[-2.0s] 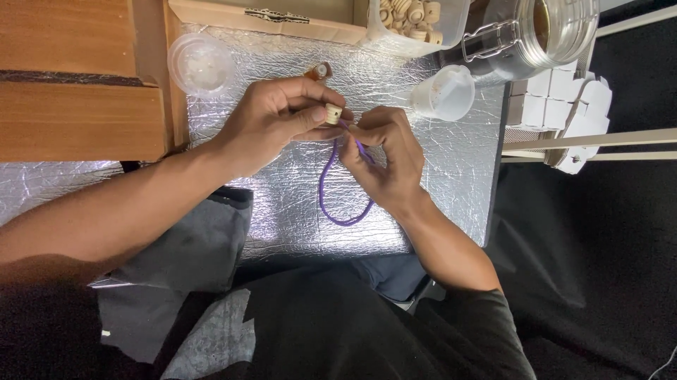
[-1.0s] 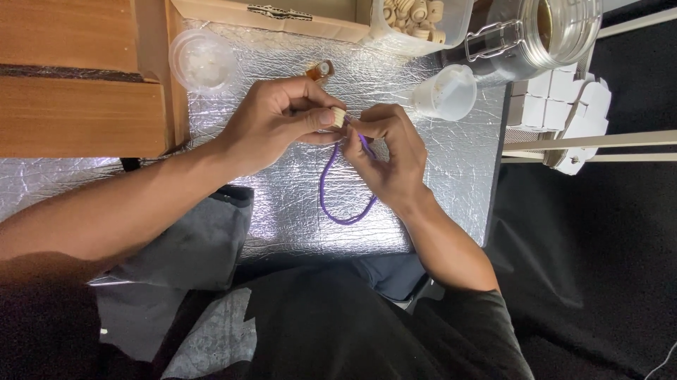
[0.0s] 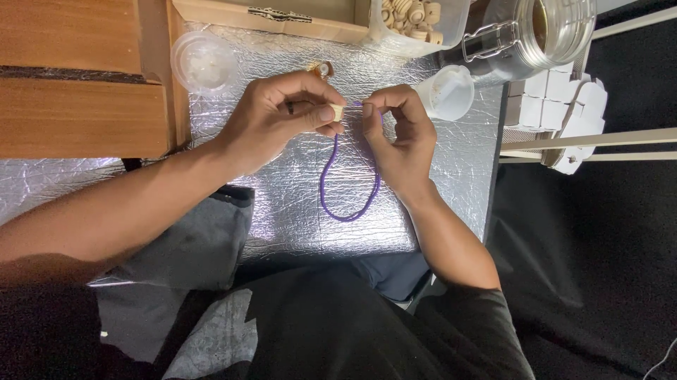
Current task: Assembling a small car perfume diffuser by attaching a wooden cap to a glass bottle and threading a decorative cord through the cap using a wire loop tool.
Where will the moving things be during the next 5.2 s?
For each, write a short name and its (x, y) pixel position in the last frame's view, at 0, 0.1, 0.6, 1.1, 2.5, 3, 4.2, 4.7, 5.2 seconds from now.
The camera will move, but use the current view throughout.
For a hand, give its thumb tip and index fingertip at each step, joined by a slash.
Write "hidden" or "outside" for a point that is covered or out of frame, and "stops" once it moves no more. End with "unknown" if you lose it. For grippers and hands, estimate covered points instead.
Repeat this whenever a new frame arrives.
ribbed wooden cap: (336, 112) (337, 119) (336, 115) (336, 119) (330, 125) (331, 125) (327, 108) (322, 99) (311, 85)
small wooden bead: hidden hidden hidden hidden hidden hidden (352, 198) (358, 156) hidden
left hand: (334, 120)/(342, 104) (333, 108)/(347, 107) (331, 114)/(346, 104) (337, 133)/(331, 116) (334, 108)/(334, 112) (328, 110)/(329, 127) (325, 115)/(339, 102) (317, 101)/(331, 89) (305, 83)/(317, 74)
right hand: (369, 107)/(370, 107) (371, 104)/(369, 101) (359, 121)/(358, 118) (346, 128)/(351, 127) (346, 125)/(340, 123) (341, 119)/(336, 121) (356, 106)/(353, 94) (355, 135)/(350, 127) (348, 151)/(341, 135)

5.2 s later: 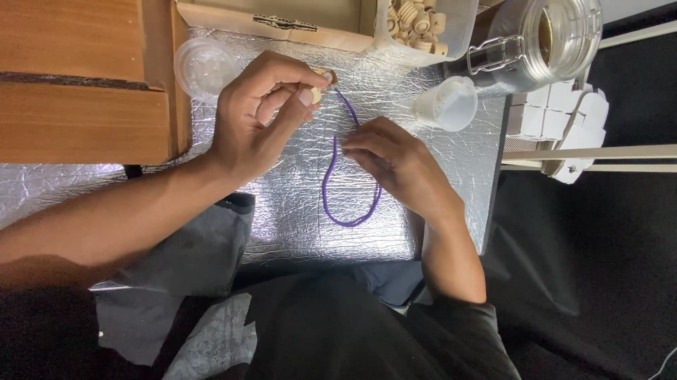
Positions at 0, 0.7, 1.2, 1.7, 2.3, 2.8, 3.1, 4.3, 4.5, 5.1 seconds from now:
ribbed wooden cap: (314, 95) (312, 93) (311, 93) (310, 92) (328, 113) (329, 113) (335, 124) (343, 131) (341, 130) (335, 134)
left hand: (308, 94)/(321, 85) (306, 95)/(321, 80) (307, 93)/(321, 82) (305, 93)/(320, 81) (319, 112)/(342, 102) (320, 113)/(345, 100) (326, 127)/(343, 114) (345, 141)/(349, 116) (343, 142)/(344, 121) (336, 140)/(334, 131)
right hand: (349, 160)/(343, 144) (350, 101)/(347, 84) (355, 96)/(356, 82) (354, 99)/(355, 91) (340, 116)/(349, 104) (373, 122)/(372, 120) (374, 137)/(375, 137) (350, 124)/(350, 124) (349, 116)/(346, 119) (336, 125)/(332, 118)

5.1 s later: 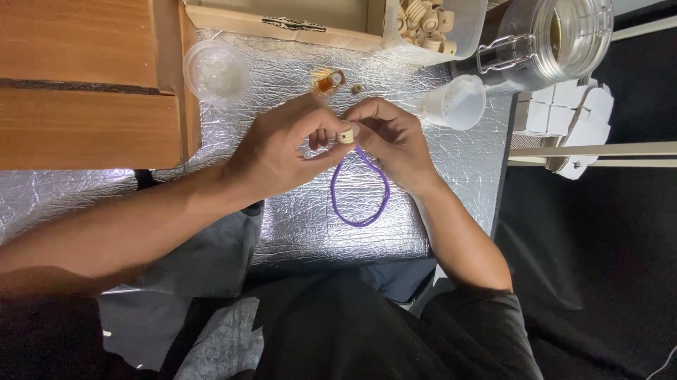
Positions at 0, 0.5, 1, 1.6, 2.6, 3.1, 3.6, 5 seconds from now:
ribbed wooden cap: (345, 136) (344, 137) (349, 121) (349, 119) (359, 124) (358, 125) (360, 123) (372, 116)
purple cord: (360, 224) (360, 224) (360, 221) (361, 223) (361, 220) (362, 219) (363, 217) (369, 209)
left hand: (345, 141)/(344, 133) (344, 144)/(336, 139) (339, 130)/(337, 112) (337, 118)/(338, 111) (334, 118)/(336, 113) (335, 121)/(347, 117) (336, 123)/(350, 114) (335, 133)/(358, 107)
right hand: (345, 126)/(340, 120) (349, 124)/(342, 124) (360, 122)/(350, 112) (356, 125)/(353, 101) (355, 128)/(358, 108) (358, 129)/(354, 109) (362, 123)/(358, 107) (372, 118)/(374, 98)

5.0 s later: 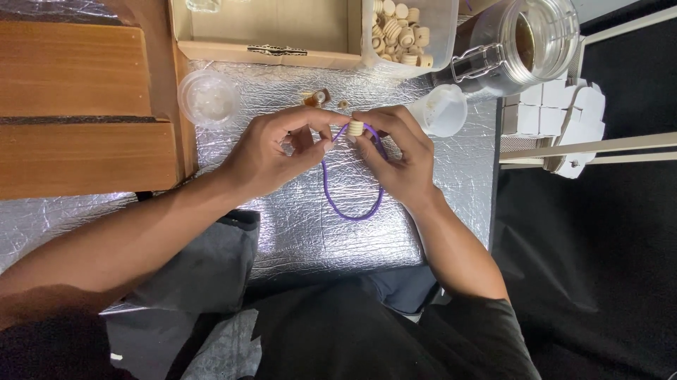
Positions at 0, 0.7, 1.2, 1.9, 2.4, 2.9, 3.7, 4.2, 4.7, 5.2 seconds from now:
ribbed wooden cap: (355, 129) (362, 123) (364, 122) (368, 119) (365, 123) (349, 141) (358, 131) (363, 126) (365, 122) (367, 119)
purple cord: (359, 217) (361, 210) (364, 205) (366, 198) (366, 195) (363, 196) (366, 191) (369, 186) (370, 180) (371, 175)
left hand: (322, 147)/(342, 121) (323, 155)/(348, 116) (320, 163)/(349, 113) (321, 177)/(353, 114) (322, 159)/(349, 118) (329, 146)/(340, 135) (328, 151)/(345, 122) (327, 157)/(347, 119) (325, 161)/(351, 115) (328, 167)/(352, 115)
right hand: (357, 131)/(356, 112) (363, 126)/(365, 108) (365, 125)/(366, 105) (369, 122)/(372, 105) (365, 127)/(369, 108) (351, 141)/(348, 125) (360, 133)/(358, 116) (364, 129)/(364, 111) (368, 124)/(366, 107) (369, 122)/(370, 106)

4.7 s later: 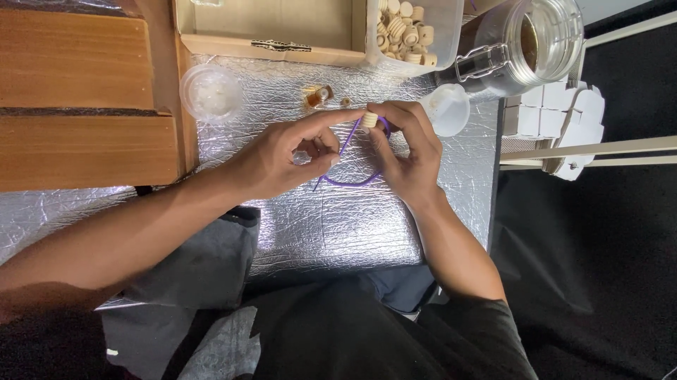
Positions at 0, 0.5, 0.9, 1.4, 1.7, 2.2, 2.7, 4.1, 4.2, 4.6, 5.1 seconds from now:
ribbed wooden cap: (369, 120) (371, 117) (373, 117) (375, 116) (375, 115) (376, 115) (377, 116) (350, 166) (348, 163) (335, 134) (308, 93)
purple cord: (372, 178) (373, 173) (374, 172) (374, 169) (374, 167) (374, 165) (373, 160) (374, 170) (373, 167) (348, 142) (335, 122)
left hand: (328, 159)/(354, 112) (330, 165)/(356, 113) (328, 166)/(356, 110) (329, 171)/(359, 109) (328, 177)/(359, 108) (328, 184)/(362, 111) (326, 192)/(364, 114) (343, 169)/(357, 156) (344, 169)/(354, 156) (330, 140)/(343, 121) (306, 101)/(314, 74)
right hand: (371, 122)/(370, 105) (372, 120)/(374, 104) (373, 119)/(374, 102) (376, 118)/(378, 101) (376, 118)/(379, 101) (376, 118)/(379, 101) (376, 120)/(380, 102) (386, 122)/(325, 130) (376, 124)/(324, 147) (357, 147)/(345, 183) (362, 183)/(370, 201)

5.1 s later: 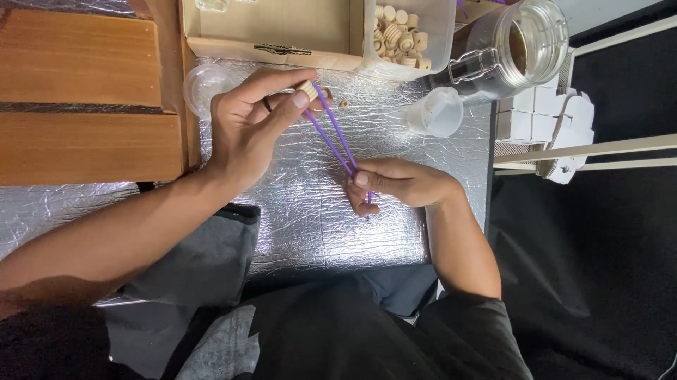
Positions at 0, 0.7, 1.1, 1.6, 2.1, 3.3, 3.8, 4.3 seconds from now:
ribbed wooden cap: (307, 92) (332, 129) (349, 138) (352, 133) (355, 130) (359, 126) stops
purple cord: (332, 120) (354, 139) (367, 144) (364, 139) (369, 135) (373, 130) stops
left hand: (305, 99)/(312, 74) (324, 136)/(335, 104) (329, 137)/(339, 128) (331, 141)/(343, 128) (330, 142)/(344, 122) (329, 148)/(348, 118) stops
right hand: (359, 180)/(366, 198) (359, 150)/(351, 107) (350, 145)/(347, 123) (353, 134)/(350, 118) (356, 134)/(357, 116) (360, 131)/(363, 112) stops

